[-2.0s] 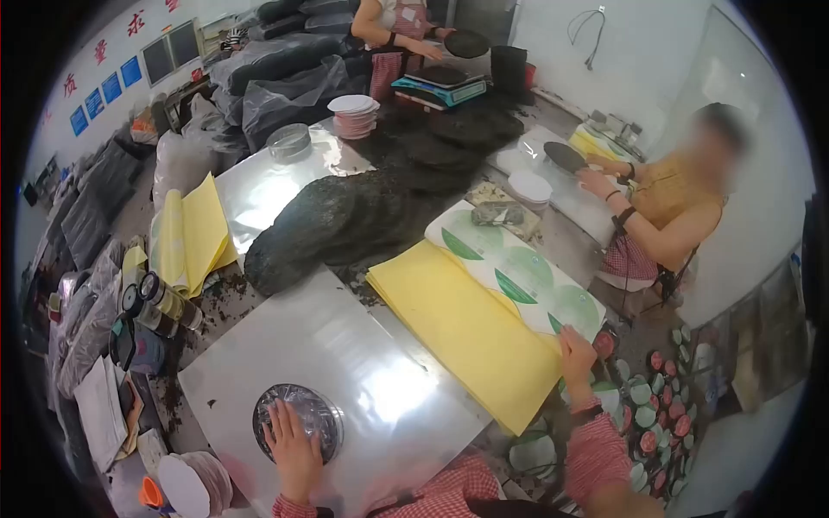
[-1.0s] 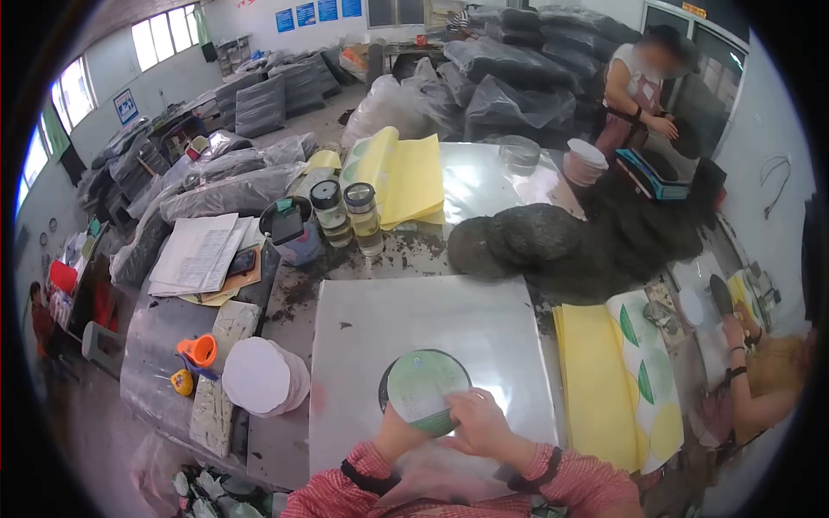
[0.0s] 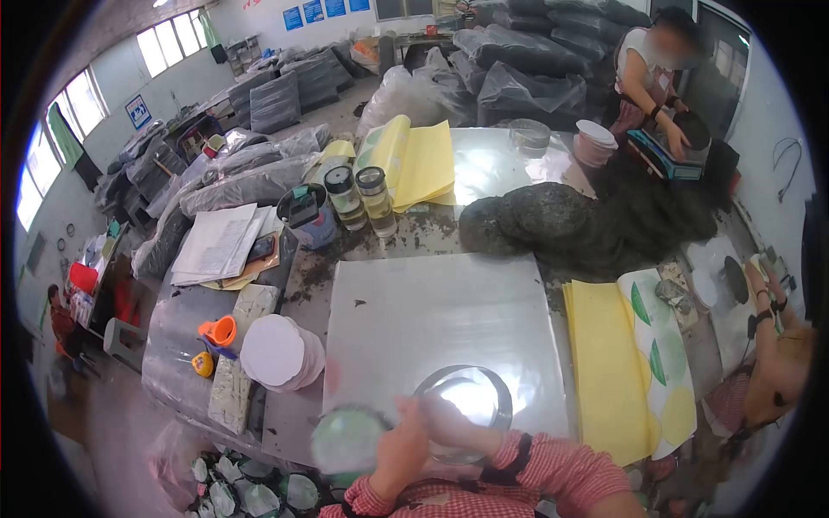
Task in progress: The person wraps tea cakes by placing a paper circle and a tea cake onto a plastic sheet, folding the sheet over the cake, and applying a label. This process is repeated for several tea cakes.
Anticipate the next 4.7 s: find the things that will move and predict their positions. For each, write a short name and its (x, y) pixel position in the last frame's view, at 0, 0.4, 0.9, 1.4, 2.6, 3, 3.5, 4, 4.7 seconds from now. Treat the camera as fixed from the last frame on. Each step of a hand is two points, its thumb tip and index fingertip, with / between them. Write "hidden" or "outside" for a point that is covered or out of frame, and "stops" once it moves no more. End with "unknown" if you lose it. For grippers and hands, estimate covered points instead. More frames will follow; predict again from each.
clear round mold ring: (462, 409) (437, 419) (412, 412) (439, 362) stops
dark round tea cake: (544, 215) (544, 215) (544, 215) (544, 215) (433, 355) (434, 354) (436, 350) (439, 361) (441, 362)
clear plastic sheet: (443, 356) (443, 359) (443, 363) (441, 358) (441, 358) (441, 358) (441, 358) (441, 358) (445, 337)
left hand: (423, 424)/(420, 396) (361, 464)/(357, 456) (361, 449)/(360, 443) (288, 376)/(280, 360) (421, 373)/(411, 343) (424, 388)/(423, 323) (434, 379)/(431, 357) (407, 508)/(418, 492) (449, 391)/(427, 369)
right hand: (413, 419)/(405, 396) (462, 456)/(458, 424) (430, 458)/(425, 412) (601, 314)/(602, 307) (476, 368)/(483, 374) (443, 356)/(445, 318) (441, 391)/(448, 362) (486, 501)/(481, 489) (436, 357)/(446, 331)

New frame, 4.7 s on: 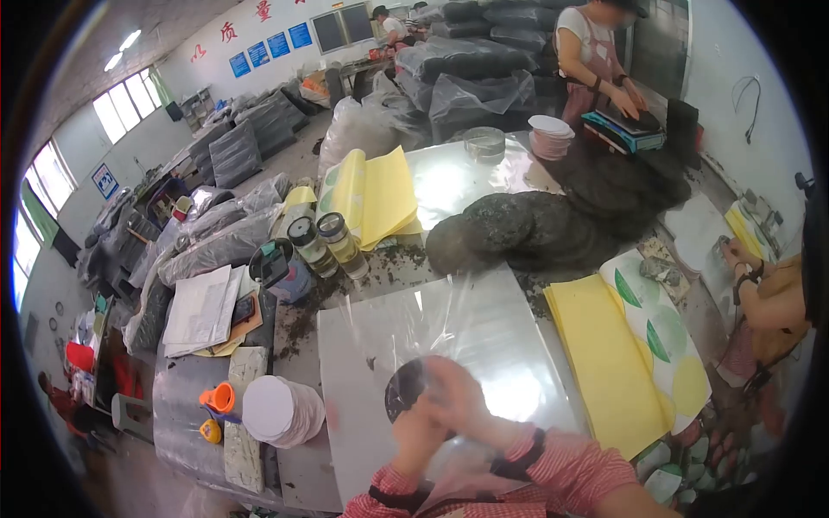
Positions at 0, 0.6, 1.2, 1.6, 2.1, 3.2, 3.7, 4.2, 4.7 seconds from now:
clear round mold ring: (431, 399) (431, 399) (431, 399) (431, 399) (431, 399) (431, 399) (431, 399) (460, 436) (424, 451)
dark round tea cake: (431, 398) (441, 404) (438, 404) (438, 404) (438, 404) (438, 404) (438, 404) (382, 456) hidden
round green label: (667, 334) (667, 334) (667, 334) (667, 334) (667, 334) (435, 401) (433, 403) (371, 457) hidden
clear plastic sheet: (434, 369) (438, 399) (430, 396) (436, 404) (440, 405) (437, 403) (437, 403) (380, 456) hidden
left hand: (449, 419)/(424, 402) (437, 407)/(387, 374) (413, 404)/(354, 384) (447, 427)/(438, 404) (454, 415)/(438, 381) (456, 418)/(447, 387) (394, 411)/(378, 390) (425, 461)/(408, 432) (377, 496)/(370, 493)
right hand: (426, 394)/(430, 367) (450, 339)/(436, 325) (453, 351)/(431, 343) (442, 420)/(436, 404) (593, 364)/(593, 357) (453, 439)/(452, 394) (415, 426)/(400, 392) (427, 448)/(415, 422) (466, 482)/(460, 458)

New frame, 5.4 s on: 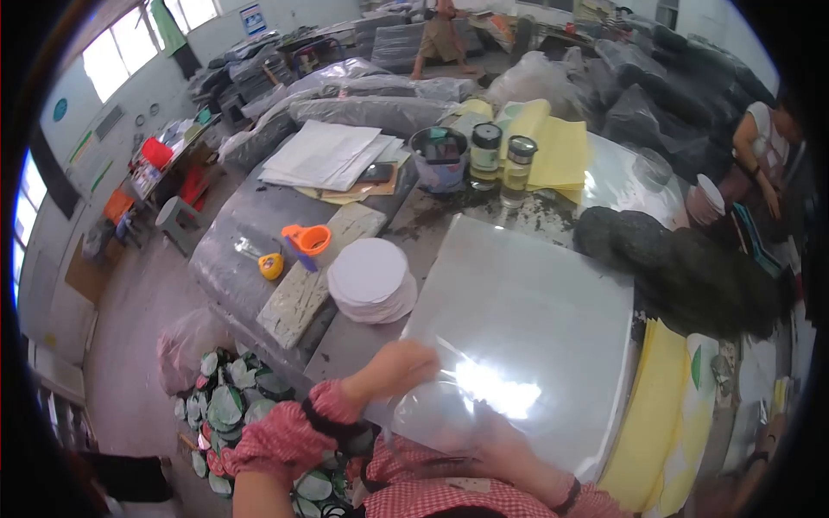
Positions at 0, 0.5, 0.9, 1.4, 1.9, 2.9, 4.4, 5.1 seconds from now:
clear round mold ring: (447, 434) (537, 338) stops
dark round tea cake: (635, 240) (635, 240) (638, 239) (537, 328) (524, 334) (525, 335) (535, 348) (531, 346)
white paper circle: (367, 271) (367, 272) (429, 275) hidden hidden hidden hidden hidden
left hand: (434, 374)/(435, 369) (381, 304)/(380, 279) (430, 314)/(440, 296) (488, 339)/(488, 321) (506, 351)/(518, 304) (453, 435)/(461, 401) (526, 343)/(523, 315) (539, 368)/(537, 325)
right hand: (464, 458)/(466, 435) (526, 491)/(522, 479) (646, 262)/(644, 240) (541, 381)/(548, 349) (531, 341)/(548, 311) (601, 403)/(612, 394) (530, 343)/(537, 337) (660, 354)/(664, 349)

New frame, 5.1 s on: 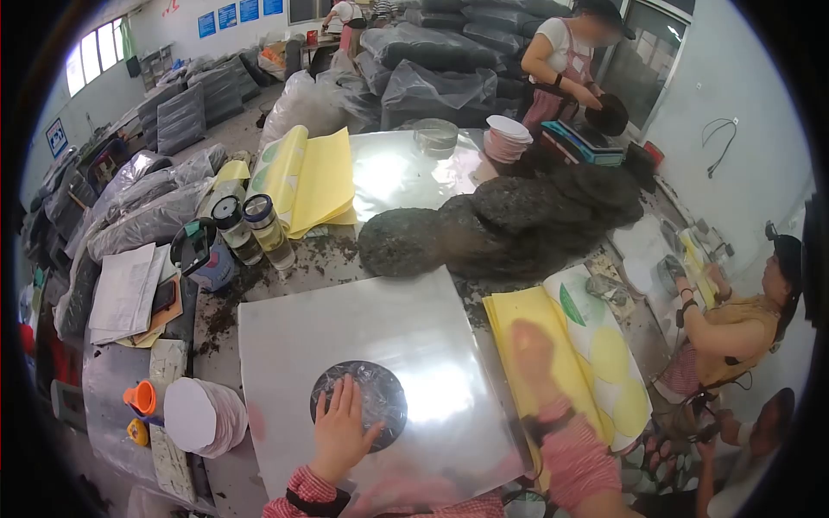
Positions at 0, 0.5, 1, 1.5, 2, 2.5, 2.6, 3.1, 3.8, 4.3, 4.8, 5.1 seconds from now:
clear round mold ring: (359, 407) (359, 407) (359, 407) (359, 407) (363, 459) (356, 509) outside (346, 412) stops
dark round tea cake: hidden hidden hidden hidden hidden hidden hidden (473, 227) (452, 201) (369, 302) (357, 394) (357, 395)
round green label: (586, 298) (541, 309) (348, 416) (362, 413) hidden hidden hidden hidden hidden hidden hidden hidden
clear plastic sheet: (373, 382) (373, 382) (373, 382) (373, 382) (373, 382) (367, 394) (369, 397) (362, 398) stops
white paper circle: (190, 414) (190, 414) (190, 414) (190, 414) (190, 414) (190, 414) (190, 414) (189, 413) (190, 414) (354, 388) hidden hidden
yellow label backing sheet: (605, 352) (573, 365) (556, 384) stops
left hand: (382, 424)/(354, 387) (377, 426)/(352, 388) (383, 432)/(368, 400) (329, 425)/(316, 396) (328, 478)/(317, 461) (306, 514)/(306, 508) (298, 493)/(297, 488) (217, 438)/(193, 417) (214, 439)/(206, 426) (356, 430)/(356, 422) (352, 424)/(331, 362) (356, 414)/(337, 363)
right hand: (511, 335)/(513, 327) (536, 335)/(536, 333) (367, 443)/(369, 395) (341, 437)/(327, 397) (350, 454)/(342, 434) (400, 509)/(393, 488) outside/(356, 494) outside/(422, 513) (474, 238)/(463, 219) (418, 344)/(391, 325) (366, 390)/(362, 359) (364, 382)/(368, 367)

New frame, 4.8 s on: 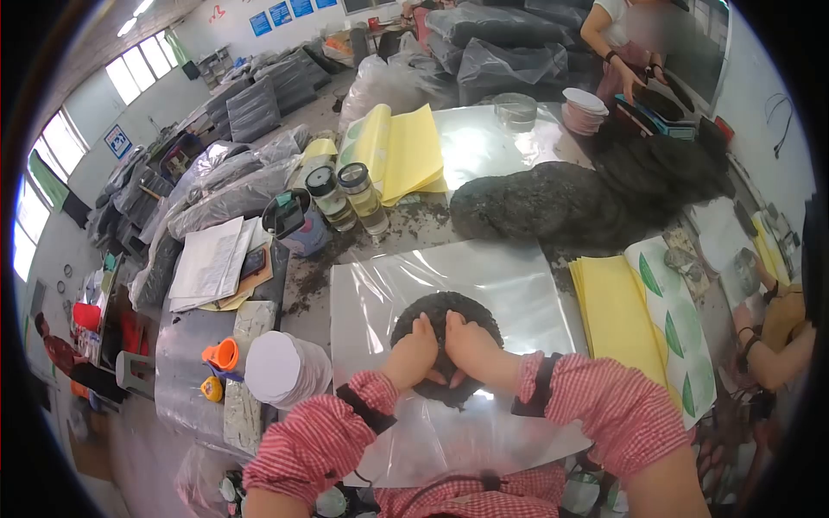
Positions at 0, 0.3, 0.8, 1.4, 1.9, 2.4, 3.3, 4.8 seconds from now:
dark round tea cake: (446, 347) (444, 350) (441, 349) (435, 358) (435, 358) (440, 364) stops
round green label: (694, 385) (694, 385) (694, 385) (694, 385) (694, 385) (694, 385) (694, 385) (754, 389)
clear plastic sheet: (449, 359) (449, 359) (449, 359) (445, 361) (441, 356) (435, 335) (443, 364) (446, 369)
left hand: (436, 380)/(422, 317) (440, 372)/(427, 321) (438, 386)/(429, 384) (353, 392)/(350, 381) (441, 401)/(434, 366) (407, 364)/(379, 331) (454, 386)/(440, 345) (466, 392)/(453, 349)
right hand: (453, 346)/(453, 315) (451, 340)/(456, 325) (454, 394)/(457, 383) (547, 373)/(563, 332) (466, 410)/(497, 347) (440, 369)/(424, 346) (452, 378)/(452, 366) (771, 404)/(770, 401)

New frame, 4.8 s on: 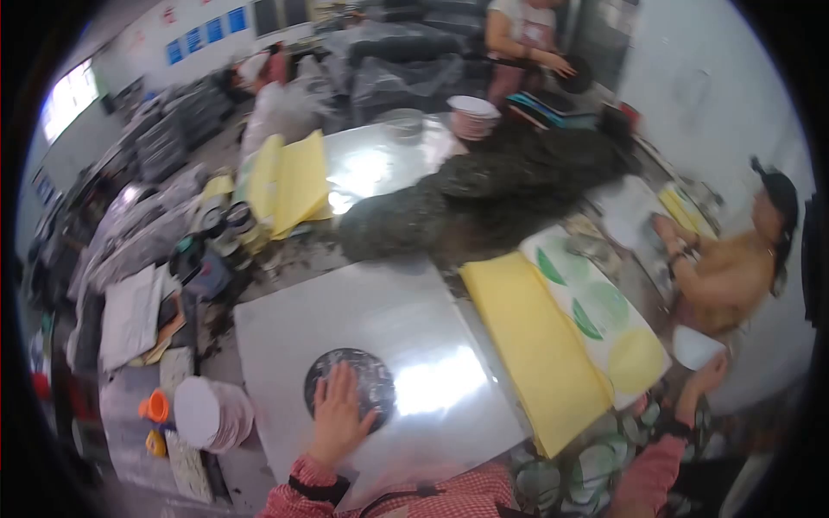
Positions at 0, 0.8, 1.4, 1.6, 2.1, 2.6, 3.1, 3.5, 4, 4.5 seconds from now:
clear round mold ring: (350, 391) (350, 391) (384, 420) (354, 445) (352, 472) (339, 385) stops
dark round tea cake: (350, 391) (350, 391) (336, 402) outside hidden hidden hidden hidden hidden hidden
dark round tea cake: hidden hidden hidden hidden (402, 222) (402, 222) (402, 222) (356, 308) (345, 376) (354, 381)
round green label: (696, 347) (337, 392) (332, 400) outside hidden hidden hidden hidden hidden hidden
clear plastic sheet: (350, 391) (346, 393) (334, 402) outside hidden hidden hidden hidden hidden hidden
clear plastic sheet: (369, 376) (369, 376) (369, 376) (369, 376) (364, 377) (360, 381) (352, 379) stops
white paper circle: (197, 412) (197, 412) (197, 412) (197, 412) (197, 412) (197, 412) (196, 409) (344, 378) hidden hidden
left hand: (375, 410)/(352, 371) (355, 418)/(347, 388) (350, 444)/(337, 414) (327, 464)/(311, 443) (316, 501)/(314, 496) (320, 489)/(318, 481) (218, 428)/(210, 414) (356, 420)/(353, 403) (350, 409)/(318, 348) (356, 413)/(332, 360)
right hand: (720, 355)/(720, 352) (341, 386)/(332, 354) (353, 394)/(341, 363) (333, 451)/(323, 439) (396, 481)/(387, 464) (396, 416)/(396, 399) (445, 232)/(444, 243) (415, 306)/(418, 314) (369, 398)/(346, 341) (367, 386)/(356, 355)

